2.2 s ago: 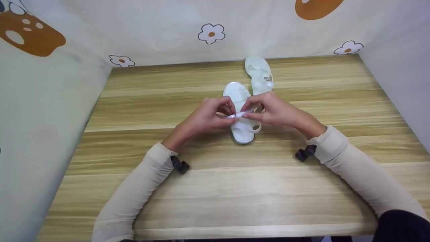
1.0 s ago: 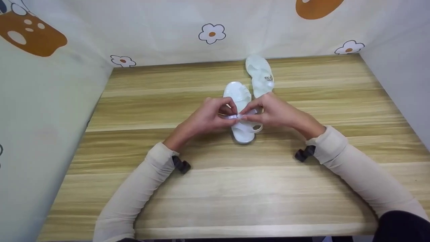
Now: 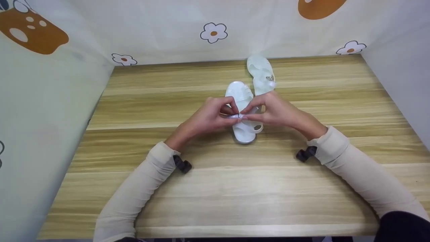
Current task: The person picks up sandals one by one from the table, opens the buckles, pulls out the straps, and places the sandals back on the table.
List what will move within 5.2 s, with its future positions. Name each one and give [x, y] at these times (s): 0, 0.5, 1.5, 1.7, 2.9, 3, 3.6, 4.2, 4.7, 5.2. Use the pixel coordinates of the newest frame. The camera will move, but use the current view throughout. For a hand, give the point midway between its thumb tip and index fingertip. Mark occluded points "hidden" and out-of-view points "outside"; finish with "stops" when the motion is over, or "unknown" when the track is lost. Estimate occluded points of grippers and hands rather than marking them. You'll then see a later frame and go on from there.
left hand: [237, 120] [235, 120] [236, 120] [236, 119] [236, 119] [236, 119] [234, 117] [230, 112] stops
right hand: [241, 120] [244, 120] [245, 120] [246, 120] [248, 119] [248, 119] [246, 111] [250, 105] [245, 114] [243, 113]

